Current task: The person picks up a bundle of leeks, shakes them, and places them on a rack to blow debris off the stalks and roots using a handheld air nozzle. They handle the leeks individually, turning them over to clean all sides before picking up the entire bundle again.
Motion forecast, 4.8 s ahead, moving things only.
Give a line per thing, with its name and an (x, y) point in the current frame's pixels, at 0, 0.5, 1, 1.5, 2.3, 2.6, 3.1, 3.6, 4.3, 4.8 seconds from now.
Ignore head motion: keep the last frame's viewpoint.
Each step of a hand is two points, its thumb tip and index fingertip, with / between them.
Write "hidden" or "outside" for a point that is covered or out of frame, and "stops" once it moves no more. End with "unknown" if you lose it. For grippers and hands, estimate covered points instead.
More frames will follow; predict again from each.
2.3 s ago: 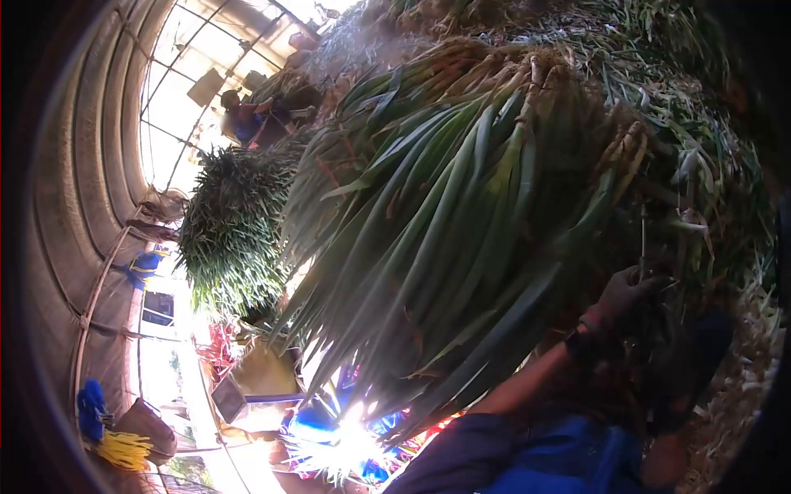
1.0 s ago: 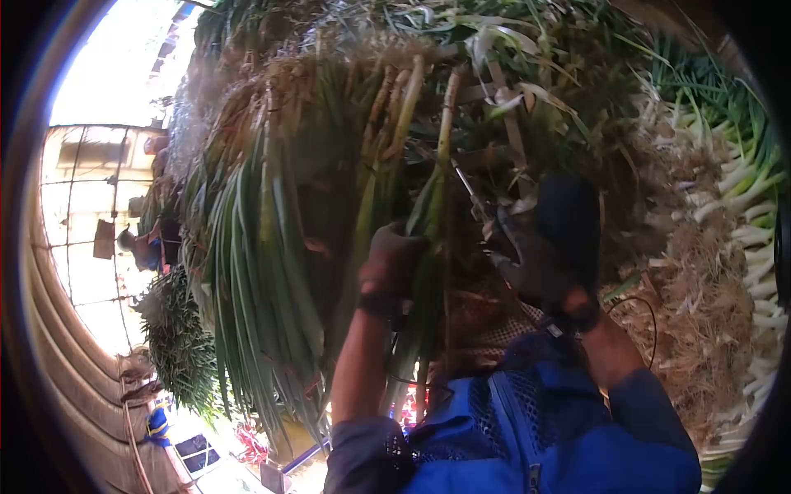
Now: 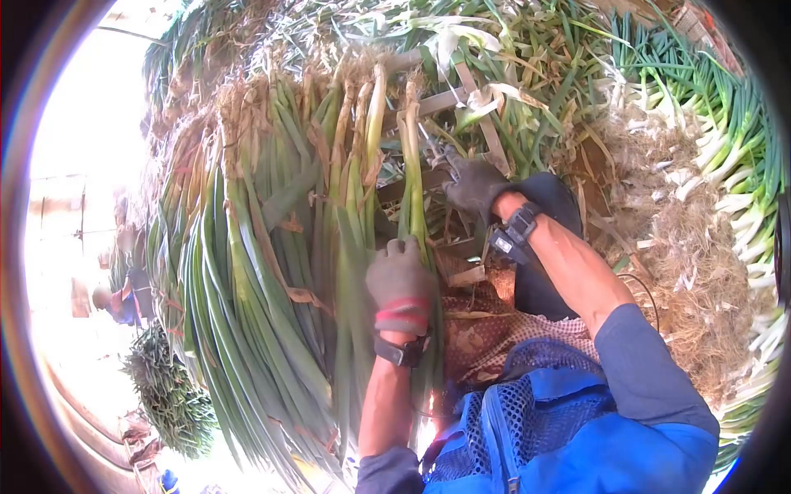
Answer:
metal air blow gun: (439, 151) (433, 138) (496, 236) (429, 238) (385, 185) (380, 138) (413, 199) (463, 268) (465, 170) (447, 222)
leek with a brown leaf scrap: (417, 241) (420, 237) (442, 271) (482, 308) stops
leek with fanned leaves: (355, 228) (355, 228) (355, 228) (354, 245) (372, 233) (371, 225) (389, 236) (405, 266) (437, 267) (454, 273)
left hand: (418, 267)/(411, 241) (436, 250)/(411, 241) (465, 287)/(437, 288) (358, 256)/(354, 255) (386, 217)/(359, 224) (386, 217)/(361, 220) (406, 239)/(373, 228) (428, 277)/(397, 254) (454, 280)/(443, 265) (475, 295)/(468, 283)
right hand: (447, 186)/(450, 146) (446, 165)/(443, 134) (521, 294)/(514, 245) (454, 289)/(443, 240) (399, 220)/(391, 177) (385, 163)/(381, 127) (436, 238)/(422, 191) (488, 310)/(475, 253) (466, 203)/(472, 162) (474, 258)/(464, 207)

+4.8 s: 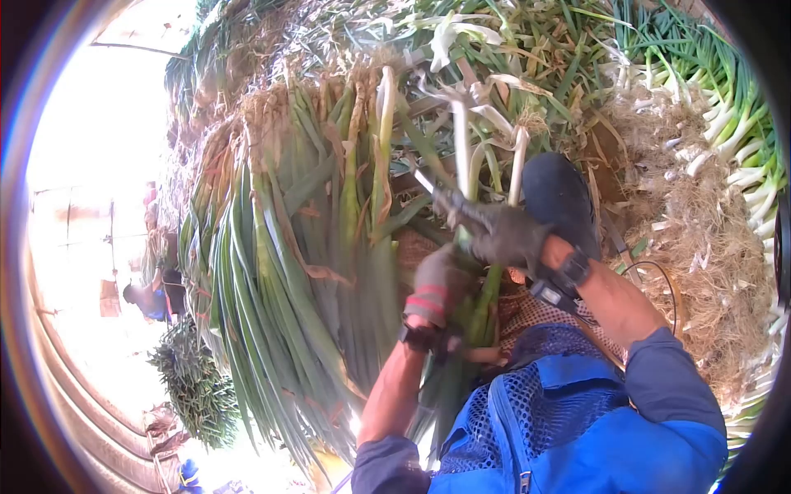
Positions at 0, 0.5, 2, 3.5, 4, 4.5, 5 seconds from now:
metal air blow gun: (445, 200) (428, 201) (404, 178) (450, 171) (439, 196) (388, 214) (369, 131)
thick leek: (378, 222) (375, 219) (367, 208) (401, 242) (493, 273) (479, 263) (479, 263)
long white-stemmed leek: hidden hidden hidden (360, 195) (360, 195) (352, 210) (355, 194)
left hand: (477, 270)/(471, 260) (389, 213)/(373, 209) (380, 206)/(367, 201) (414, 238)/(406, 240) (498, 283)/(475, 273) (363, 214)/(352, 210) (367, 203)/(348, 187)
right hand: (472, 233)/(461, 186) (448, 248)/(438, 205) (423, 212)/(414, 169) (460, 204)/(456, 163) (469, 238)/(456, 183) (411, 241)/(394, 200) (378, 149)/(369, 124)

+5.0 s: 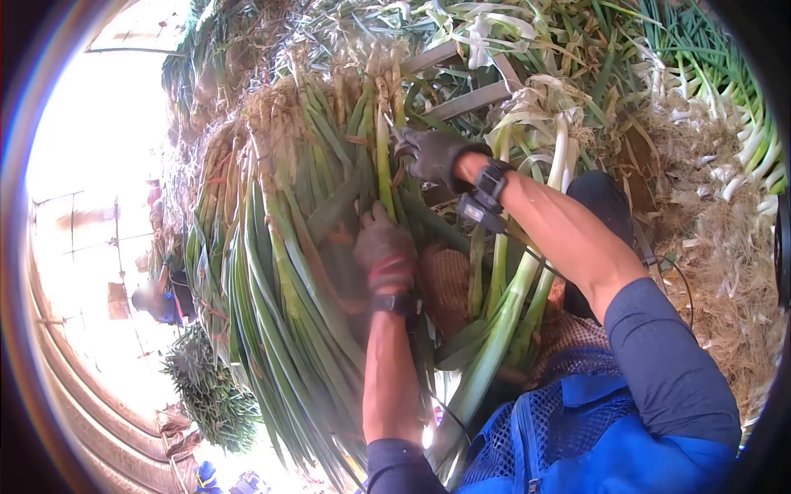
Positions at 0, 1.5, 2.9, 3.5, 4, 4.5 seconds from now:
metal air blow gun: (402, 141) (498, 179) (410, 81) (489, 152) (473, 183) (433, 151)
long white-stemmed leek: (388, 216) (504, 287) (515, 282) stops
slender leek: hidden hidden (404, 153) (444, 208) (506, 247) (473, 234)
straight white-stemmed leek: hidden hidden hidden hidden (428, 182) (414, 194)
left hand: (402, 226)/(379, 207) (518, 304)/(494, 298) (408, 156)/(392, 146) (462, 211)/(443, 215) (520, 243)/(512, 233) (435, 202)/(415, 190)
right hand: (413, 163)/(400, 131) (507, 220)/(494, 170) (422, 96)/(420, 88) (518, 181)/(494, 149) (509, 209)/(475, 168) (453, 176)/(434, 146)

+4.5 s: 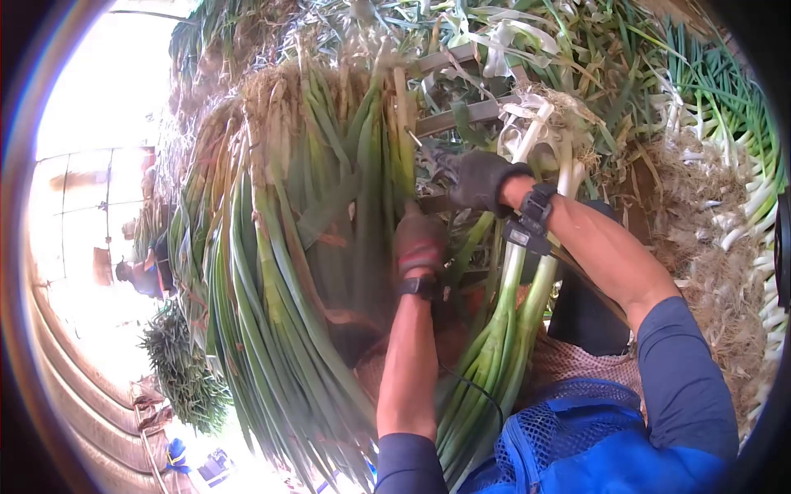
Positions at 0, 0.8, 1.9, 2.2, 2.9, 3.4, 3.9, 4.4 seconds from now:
metal air blow gun: (435, 162) (431, 114) (498, 235) (482, 254) (484, 150) (495, 265) (463, 230) (439, 212)
straight white-stemmed leek: (410, 210) (409, 173) (439, 244) (436, 245) (438, 201) (427, 220) (459, 212) (459, 212)
thin leek: hidden hidden (418, 216) (418, 216) (418, 216) (418, 214) (417, 212) (415, 198)
left hand: (431, 215)/(411, 200) (410, 179)/(397, 165) (438, 259)/(422, 255) (436, 238)/(422, 231) (440, 210)/(428, 200) (432, 219)/(419, 213) (439, 224)/(438, 214) (417, 199)/(404, 202)
right hand: (453, 192)/(437, 156) (445, 146)/(436, 121) (528, 281)/(514, 226) (504, 276)/(487, 225) (498, 190)/(488, 156) (530, 312)/(510, 247) (482, 262)/(472, 211) (451, 239)/(441, 194)

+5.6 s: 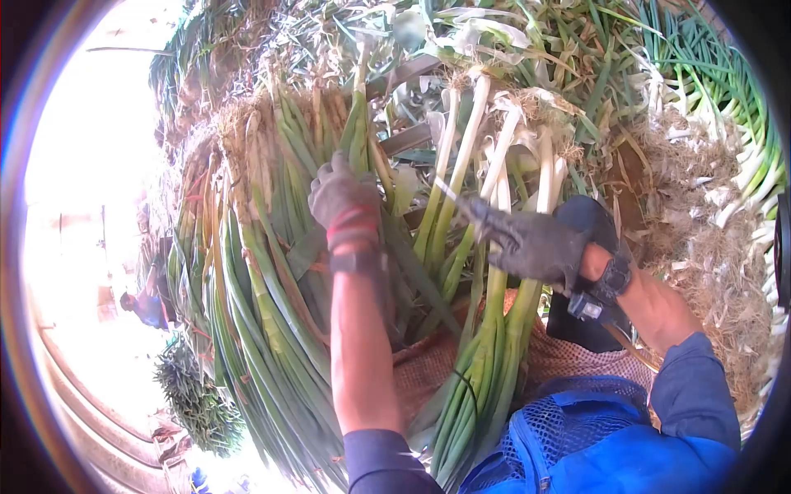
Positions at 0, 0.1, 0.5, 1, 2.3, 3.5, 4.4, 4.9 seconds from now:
metal air blow gun: (470, 210) (459, 218) (461, 209) (440, 195) (422, 202) (410, 108) (442, 210) (419, 120)
large leek with loose outer leaf: (352, 173) (353, 170) (421, 231) (408, 199) (404, 191) (401, 190) (392, 212) (405, 217)
left hand: (367, 175)/(348, 161) (358, 174)/(344, 159) (444, 263)/(437, 255) (423, 186)/(399, 181) (419, 187)/(409, 181) (407, 177)/(406, 176) (396, 202)/(377, 208) (417, 212)/(400, 214)
right hand: (496, 255)/(474, 199) (494, 261)/(469, 205) (497, 253)/(479, 196) (465, 227)/(449, 181) (443, 232)/(427, 186) (422, 135)/(412, 109) (460, 233)/(437, 195) (432, 146)/(417, 115)

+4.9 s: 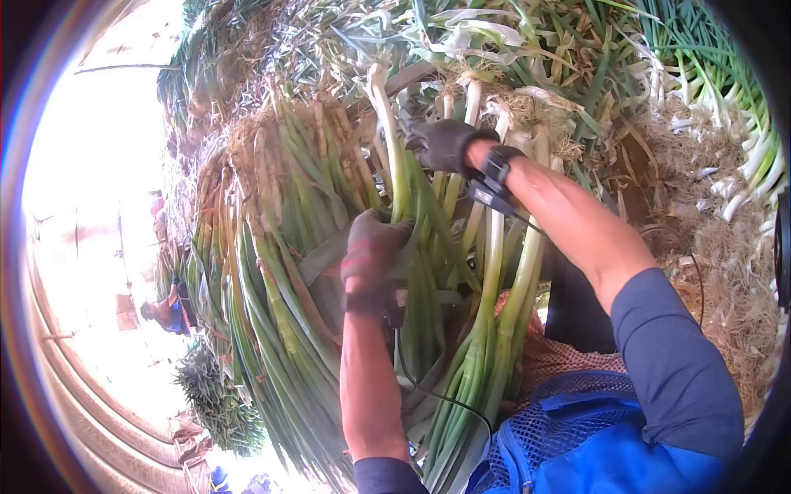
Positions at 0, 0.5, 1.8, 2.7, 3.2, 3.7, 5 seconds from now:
metal air blow gun: (412, 131) (482, 211) (454, 211) (445, 205) (461, 201) (473, 202) (423, 248)
large leek with loose outer leaf: (402, 225) (408, 237) (396, 211) (488, 237) (468, 228) stops
small thin leek: hidden hidden hidden (402, 213) (402, 213) (402, 213) (408, 233)
left hand: (412, 220)/(398, 221) (419, 253)/(399, 253) (370, 187)/(367, 191) (491, 255)/(474, 240) (412, 226)/(400, 226) (449, 185)/(437, 197) (413, 248)/(407, 240)
right hand: (426, 155)/(410, 125) (506, 250)/(488, 204) (483, 252)/(460, 202) (470, 248)/(460, 219) (486, 244)/(473, 197) (499, 244)/(486, 195) (448, 271)/(427, 235)

